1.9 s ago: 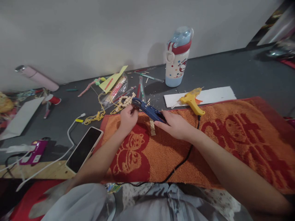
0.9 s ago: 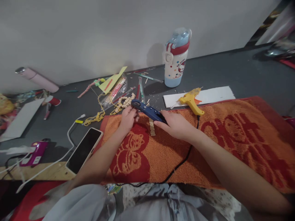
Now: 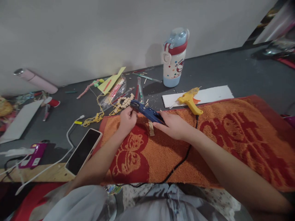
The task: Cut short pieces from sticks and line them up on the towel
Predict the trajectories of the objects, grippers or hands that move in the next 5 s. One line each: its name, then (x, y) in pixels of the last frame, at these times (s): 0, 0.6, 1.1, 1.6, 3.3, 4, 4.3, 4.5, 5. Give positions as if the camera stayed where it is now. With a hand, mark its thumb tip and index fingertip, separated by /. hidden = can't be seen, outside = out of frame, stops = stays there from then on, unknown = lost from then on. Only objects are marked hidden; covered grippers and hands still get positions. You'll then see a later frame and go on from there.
right hand: (153, 124)/(157, 117) (154, 122)/(156, 117) (154, 120)/(156, 118) (154, 121)/(160, 120) (155, 116)/(158, 121) (153, 123)/(158, 120) stops

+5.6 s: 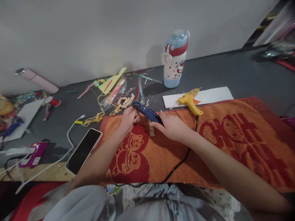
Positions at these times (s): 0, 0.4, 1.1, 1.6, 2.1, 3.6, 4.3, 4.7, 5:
blue cutting pliers: (149, 114) (149, 113) (149, 113) (150, 111) (152, 109) (147, 113) (148, 113) (149, 113) (155, 109)
left hand: (140, 108)/(136, 112) (139, 110)/(135, 112) (139, 112)/(136, 112) (141, 109)/(138, 113) (139, 105)/(136, 108) (134, 109)/(131, 114) (135, 110)/(132, 114) (136, 111)/(132, 113) (137, 106)/(137, 113)
right hand: (153, 122)/(156, 116) (153, 123)/(157, 116) (155, 122)/(158, 118) (156, 120)/(160, 120) (156, 119)/(162, 119) (154, 125)/(158, 120) (154, 125)/(156, 117) (155, 122)/(156, 116) (158, 115)/(162, 119)

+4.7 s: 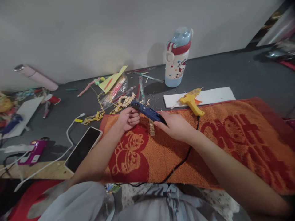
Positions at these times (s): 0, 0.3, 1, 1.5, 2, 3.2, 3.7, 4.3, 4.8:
blue cutting pliers: (149, 112) (156, 108) (149, 111) (148, 111) (149, 111) (153, 108) (149, 111) stops
left hand: (136, 110)/(132, 112) (138, 105)/(137, 112) (138, 106)/(135, 111) (138, 108)/(137, 111) (140, 107)/(138, 110) (141, 105)/(139, 107) (139, 106)/(138, 111) (138, 110)/(135, 115) unknown
right hand: (155, 122)/(157, 116) (159, 115)/(163, 118) (155, 123)/(159, 118) (155, 122)/(160, 120) (157, 121)/(160, 118) (157, 117)/(161, 119) (155, 122)/(160, 120) (155, 123)/(158, 117) (155, 122)/(159, 117)

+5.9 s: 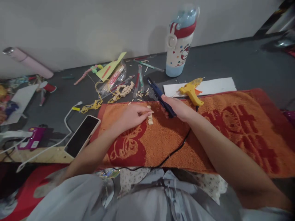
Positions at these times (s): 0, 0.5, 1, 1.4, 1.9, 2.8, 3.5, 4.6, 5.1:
thin wooden stick: (151, 112) (149, 126) (150, 126) (151, 126) (150, 126) (150, 126) (151, 126) stops
left hand: (151, 114)/(152, 114) (149, 129)/(148, 124) (149, 127)/(148, 126) (150, 127)/(148, 126) (150, 128)/(147, 126) (150, 127)/(148, 126) (149, 127)/(148, 125) (151, 127)/(151, 123) (150, 128)/(151, 124)

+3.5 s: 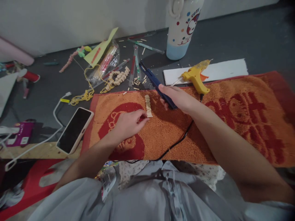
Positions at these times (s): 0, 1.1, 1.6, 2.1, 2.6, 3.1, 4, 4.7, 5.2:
blue cutting pliers: (158, 85) (158, 85) (158, 85) (153, 88) (143, 88) (140, 92) (141, 92) stops
thin wooden stick: (148, 118) (150, 116) (150, 116) (126, 90) (121, 80) hidden hidden hidden hidden
left hand: (147, 120)/(145, 117) (148, 120)/(149, 115) (147, 120)/(149, 116) (129, 92)/(129, 96) (126, 80)/(126, 89) (126, 90)/(127, 98) (128, 95)/(128, 97) (131, 86)/(129, 94) (131, 85)/(130, 93)
right hand: (157, 84)/(160, 96) (157, 83)/(161, 96) (157, 84)/(160, 95) (154, 91)/(159, 100) (149, 103)/(154, 95) (147, 107)/(151, 96) (149, 105)/(152, 95) (151, 101)/(152, 94) (149, 103)/(151, 93)

